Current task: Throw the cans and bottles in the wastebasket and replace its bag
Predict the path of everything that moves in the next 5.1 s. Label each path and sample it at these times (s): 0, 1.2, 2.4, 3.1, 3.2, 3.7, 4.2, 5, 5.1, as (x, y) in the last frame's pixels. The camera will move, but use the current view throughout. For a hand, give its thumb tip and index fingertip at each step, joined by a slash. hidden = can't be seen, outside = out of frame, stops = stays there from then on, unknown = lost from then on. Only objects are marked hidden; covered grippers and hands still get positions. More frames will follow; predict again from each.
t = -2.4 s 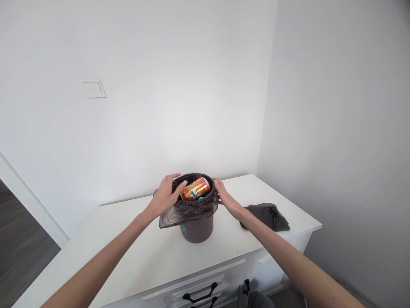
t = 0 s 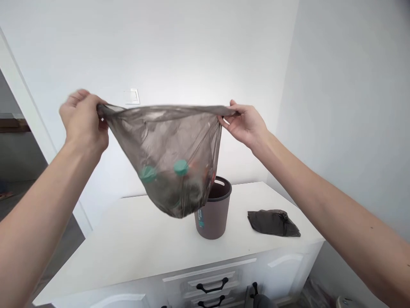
filled translucent black trash bag: (176, 158) (176, 267) outside outside outside outside outside (244, 287) (245, 272)
left hand: (110, 106)/(92, 96) (106, 239)/(96, 228) (214, 295)/(208, 260) (176, 247)/(166, 252) (178, 248)/(169, 254) (209, 268)/(199, 235) (225, 253)/(223, 253) (235, 231)/(235, 236) (241, 225)/(242, 224)
right hand: (227, 109)/(236, 102) (248, 220)/(238, 219) (201, 248)/(210, 268) (273, 223)/(283, 241) (270, 228)/(278, 244) (241, 237)/(234, 231) (222, 237)/(211, 212) (236, 229)/(223, 217) (235, 220)/(223, 214)

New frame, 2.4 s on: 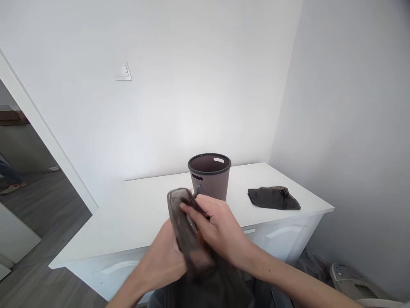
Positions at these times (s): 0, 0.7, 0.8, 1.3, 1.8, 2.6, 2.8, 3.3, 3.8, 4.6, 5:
filled translucent black trash bag: (208, 278) (208, 256) (207, 261) (213, 272) (208, 277) (225, 245) (227, 236) (219, 204) (203, 215) (207, 208) (222, 209)
left hand: (200, 247)/(195, 218) (164, 209)/(153, 212) (166, 209)/(155, 214) (193, 221)/(188, 197) (213, 211)/(212, 214) (226, 194)/(227, 201) (232, 189)/(234, 190) (198, 163)/(192, 177) (202, 188)/(216, 181) (199, 187)/(208, 188) (210, 188)/(213, 195)
right hand: (187, 206)/(196, 224) (264, 181)/(274, 200) (261, 188)/(269, 204) (227, 191)/(222, 190) (206, 190)/(198, 172) (226, 191)/(215, 185) (226, 184)/(216, 182) (246, 156)/(244, 172) unknown

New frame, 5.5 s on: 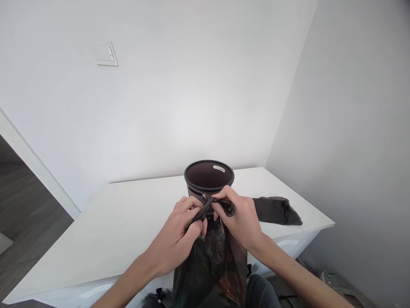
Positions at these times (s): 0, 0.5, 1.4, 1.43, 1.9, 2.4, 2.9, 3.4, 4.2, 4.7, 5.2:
filled translucent black trash bag: (211, 261) (162, 246) (158, 238) (158, 238) (160, 265) (226, 207) (254, 182) stops
left hand: (199, 216)/(201, 237) (149, 187)/(165, 196) (128, 207)/(137, 210) (130, 207)/(139, 210) (105, 220)/(122, 214) (171, 221)/(170, 228) (175, 221)/(174, 233) (174, 219)/(173, 232) (174, 223)/(172, 235) stops
right hand: (214, 202)/(214, 207) (159, 189)/(152, 194) (186, 225)/(186, 223) (181, 225)/(181, 219) (169, 246)/(182, 251) unknown

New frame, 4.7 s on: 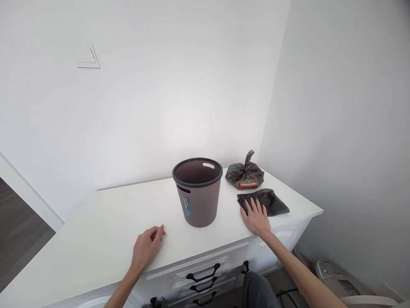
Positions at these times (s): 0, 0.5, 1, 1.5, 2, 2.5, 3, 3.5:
empty black trash bag: (265, 202) (265, 202) (261, 206) (223, 265) (210, 298) outside outside outside
left hand: (164, 225)/(164, 239) (166, 225)/(165, 239) (166, 225)/(165, 239) (173, 239)/(176, 240) (192, 270)/(184, 285) (201, 276)/(193, 272) outside (154, 293)/(153, 300)
right hand: (243, 210)/(247, 200) (244, 209)/(247, 200) (244, 216)/(243, 206) (238, 249)/(224, 246) (231, 237)/(219, 228) (222, 280)/(207, 273) (223, 263)/(220, 274) unknown

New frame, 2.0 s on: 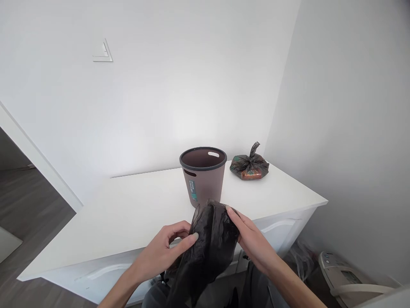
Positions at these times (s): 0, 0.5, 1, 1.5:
empty black trash bag: (208, 244) (202, 273) (217, 271) (219, 260)
left hand: (195, 232)/(187, 245) (202, 230)/(195, 232) (204, 260)/(200, 264) (162, 249)/(162, 257)
right hand: (229, 210)/(219, 205) (219, 237)/(207, 236) (221, 227)/(219, 238) unknown

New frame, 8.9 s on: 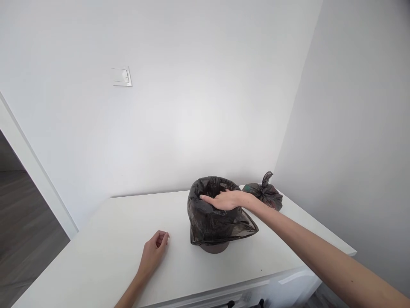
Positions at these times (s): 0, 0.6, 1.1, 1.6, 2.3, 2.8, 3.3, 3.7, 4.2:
filled translucent black trash bag: (265, 195) (265, 195) (265, 195) (265, 195) (257, 187) (252, 190) (227, 217) (229, 226) (221, 237)
empty black trash bag: (218, 212) (217, 210) (268, 217) (288, 215) (316, 211) stops
mauve plastic wastebasket: (215, 246) (215, 244) (265, 255) (281, 251) (305, 245) stops
left hand: (170, 233)/(168, 242) (169, 234)/(168, 242) (171, 233)/(170, 241) (173, 231)/(171, 239) (172, 230)/(170, 239) (173, 228)/(170, 238) (209, 232)/(212, 222) (212, 236)/(217, 228) (199, 220)/(197, 215)

